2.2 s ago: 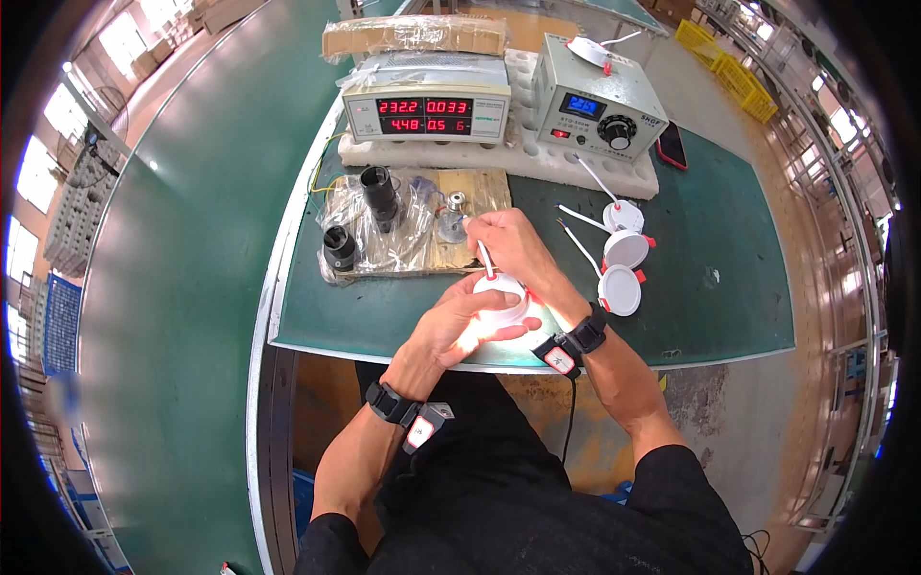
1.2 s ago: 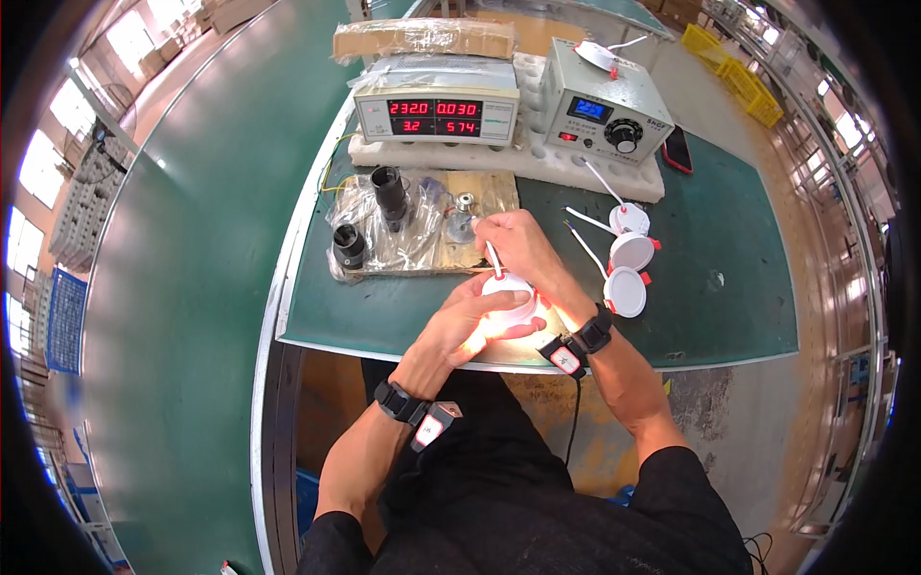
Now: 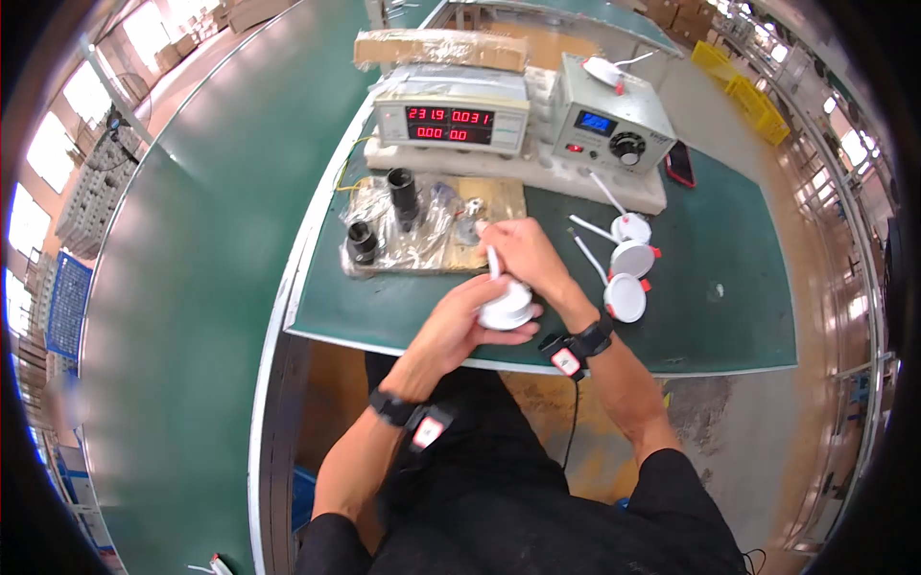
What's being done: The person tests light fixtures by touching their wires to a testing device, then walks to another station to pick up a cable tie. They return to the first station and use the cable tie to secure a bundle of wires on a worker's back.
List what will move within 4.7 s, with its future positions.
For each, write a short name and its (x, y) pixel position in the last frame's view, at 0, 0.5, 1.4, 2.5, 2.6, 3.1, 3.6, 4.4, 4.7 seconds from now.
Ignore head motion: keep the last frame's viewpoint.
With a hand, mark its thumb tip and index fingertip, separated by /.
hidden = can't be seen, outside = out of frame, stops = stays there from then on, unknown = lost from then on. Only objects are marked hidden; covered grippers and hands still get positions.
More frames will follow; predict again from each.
white round downlight with red clips: (505, 305) (197, 496) (192, 533) stops
white round downlight with red clips: (625, 298) (603, 312) (514, 418) (504, 390) (502, 377) (503, 305) (500, 291) (508, 294) (507, 296)
left hand: (495, 284)/(516, 286) (193, 485)/(174, 498) (494, 385)/(503, 378) (498, 341)/(520, 324) (502, 340)/(529, 329) (515, 313)/(526, 281) (513, 299)/(524, 270) (524, 299)/(531, 274) (526, 300)/(531, 278)
right hand: (483, 230)/(486, 255) (594, 311)/(604, 275) (485, 337)/(472, 347) (495, 273)/(485, 300) (490, 259)/(484, 287) (481, 226)/(490, 249) stops

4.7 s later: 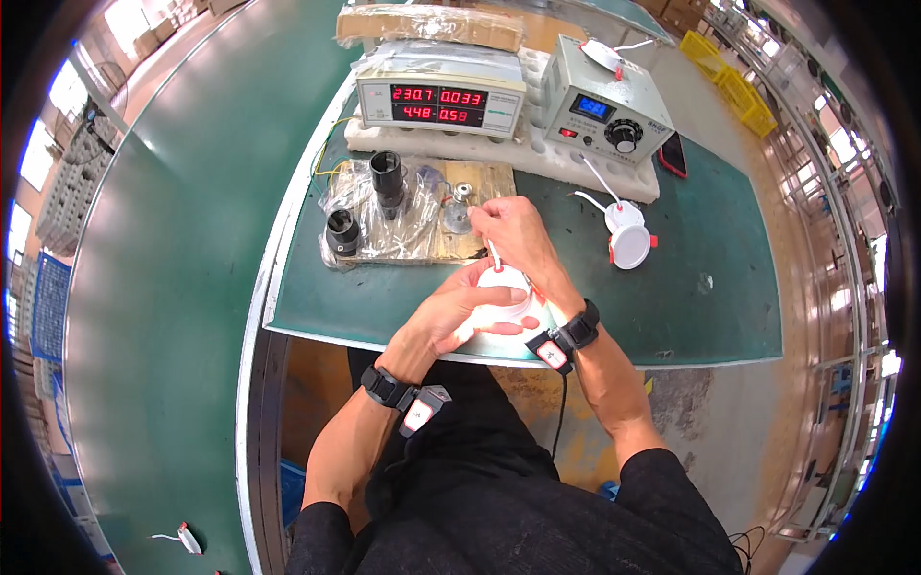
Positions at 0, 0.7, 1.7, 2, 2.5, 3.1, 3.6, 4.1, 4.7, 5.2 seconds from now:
white round downlight with red clips: (504, 293) (504, 295) (503, 295) (474, 305) (178, 498) (167, 520) stops
white round downlight with red clips: (630, 246) (630, 246) (630, 246) (630, 246) (626, 248) (457, 415) (452, 431) (476, 412) (502, 413) (499, 344)
left hand: (521, 295)/(525, 270) (516, 297)/(526, 268) (503, 274)/(518, 266) (468, 294)/(479, 278) (169, 472)/(161, 476) (405, 385)/(421, 365) (366, 355)/(400, 347) (407, 343)/(428, 330) (433, 358)/(435, 279) (464, 313)/(518, 326)
right hand: (476, 214)/(484, 237) (476, 214)/(482, 236) (475, 215)/(483, 236) (486, 208)/(492, 232) (608, 251)/(618, 232) (456, 392)/(461, 381) (421, 383)/(417, 377) (448, 348)/(440, 359) (460, 342)/(459, 361) (479, 246)/(470, 261)

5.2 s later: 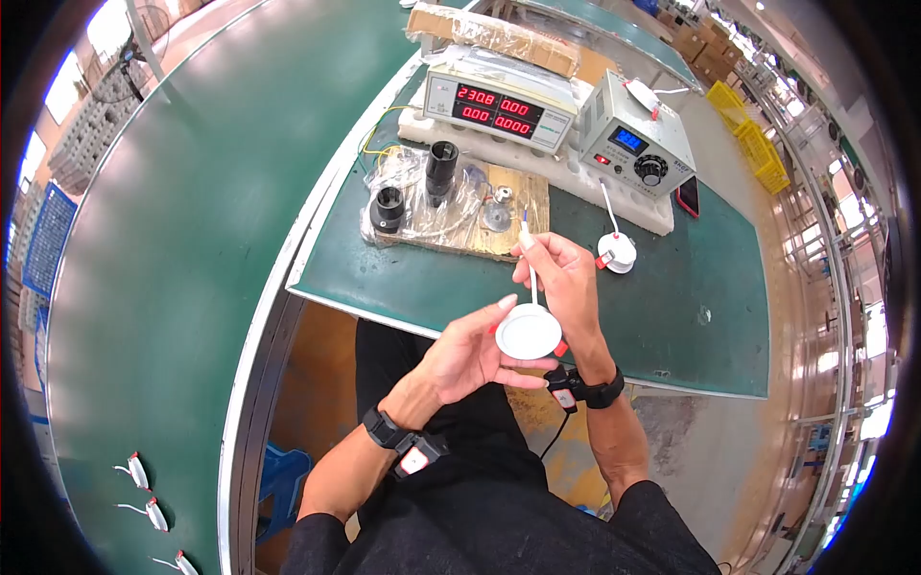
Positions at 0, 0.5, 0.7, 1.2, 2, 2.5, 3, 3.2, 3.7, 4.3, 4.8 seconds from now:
white round downlight with red clips: (528, 332) (479, 327) (521, 346) (538, 387) (554, 361) (535, 318) (544, 283) (546, 275) stops
left hand: (506, 295)/(546, 319) (493, 324)/(485, 287) (481, 317)/(472, 284) (505, 275)/(513, 270) (497, 266)/(525, 276) (540, 314)/(548, 291) (557, 283)/(560, 268) (560, 276)/(561, 261) (555, 270)/(558, 260) (554, 275)/(559, 266) (559, 270)/(560, 267)
right hand: (526, 239)/(513, 253) (539, 258)/(512, 263) (542, 266)/(510, 282) (530, 297)/(517, 326) (539, 273)/(527, 301) (517, 226)/(508, 253) (517, 222)/(520, 244) stops

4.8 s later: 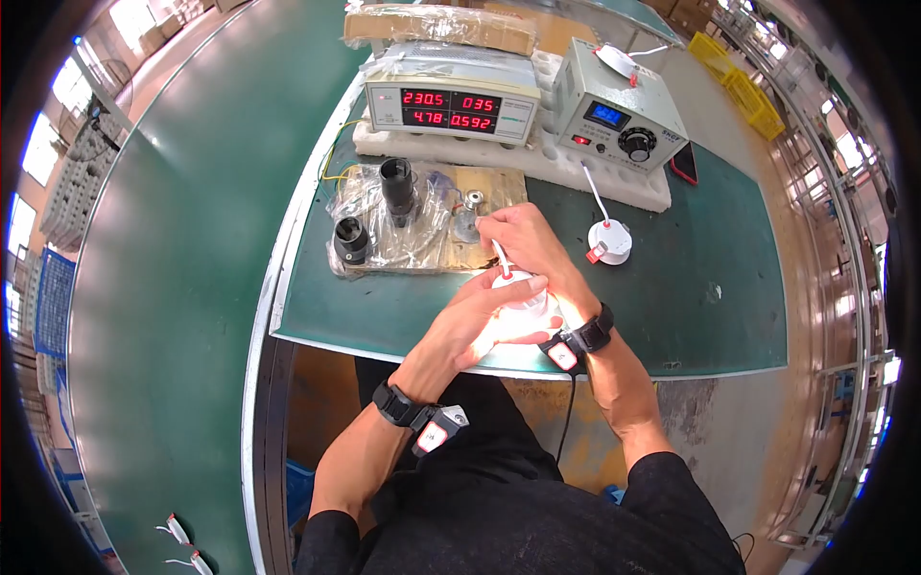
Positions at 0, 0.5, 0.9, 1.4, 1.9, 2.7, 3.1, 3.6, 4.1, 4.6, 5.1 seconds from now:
white round downlight with red clips: (518, 296) (518, 300) (518, 301) (517, 301) (220, 443) (181, 519) stops
white round downlight with red clips: (609, 241) (609, 241) (609, 241) (609, 241) (607, 243) (499, 424) (491, 440) (525, 418) (518, 372) (524, 318) (525, 295)
left hand: (537, 286)/(541, 278) (537, 295)/(539, 279) (536, 296)/(539, 278) (529, 283)/(538, 277) (204, 425)/(205, 423) (331, 372)/(362, 381) (364, 362)/(386, 377) (433, 344)/(447, 323) (486, 351)/(499, 319) (531, 321)/(533, 292) (540, 298)/(535, 266)
right hand: (485, 228)/(493, 249) (483, 227)/(493, 251) (484, 229)/(493, 251) (483, 229)/(490, 250) (602, 190)/(612, 184) (436, 423)/(428, 404) (428, 414)/(426, 407) (463, 378)/(459, 386) (478, 303)/(471, 313) (484, 235)/(483, 258) (487, 226)/(492, 249)

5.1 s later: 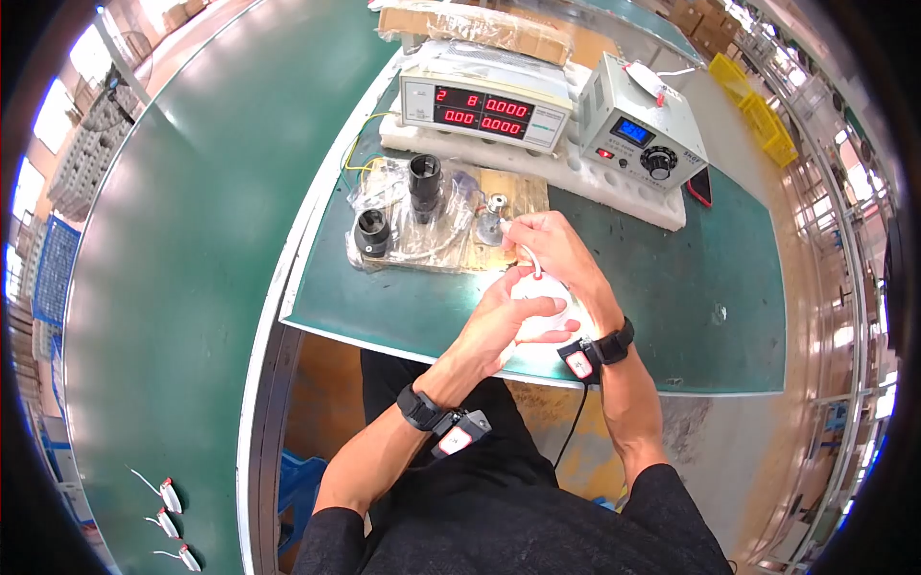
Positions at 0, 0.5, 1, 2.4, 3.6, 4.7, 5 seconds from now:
left hand: (560, 306)/(555, 273) (561, 303)/(558, 274) (567, 301)/(562, 282) (562, 305)/(567, 287) (547, 285)/(558, 285) (339, 439)/(339, 415) (538, 499)/(554, 469)
right hand: (511, 231)/(513, 253) (508, 229)/(510, 251) (507, 229)/(508, 253) (508, 229)/(508, 253) (511, 232)/(512, 252) (687, 390)/(661, 390) (686, 506)/(666, 494)

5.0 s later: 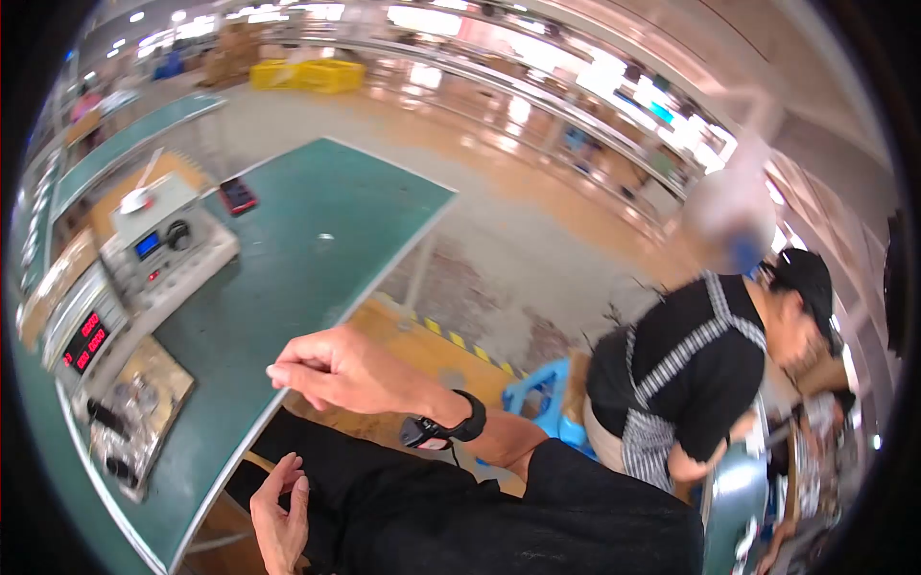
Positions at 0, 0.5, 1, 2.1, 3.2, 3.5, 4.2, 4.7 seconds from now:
bundle of black cables: (622, 309) (622, 309) (622, 309) (620, 308) (650, 336) (651, 339) (642, 364) (650, 349)
left hand: (304, 483)/(289, 458) (470, 437)/(472, 416) (503, 358)/(503, 350) (673, 250)/(678, 258) (719, 278)/(717, 298) (734, 281)/(724, 298) (722, 317)/(705, 326) (728, 302)/(709, 301)
right hand: (279, 374)/(283, 385) (538, 396)/(523, 399) (547, 322)/(537, 330) (673, 301)/(676, 318) (715, 269)/(715, 300) (700, 280)/(710, 296) (699, 301)/(699, 329) (697, 301)/(687, 319)

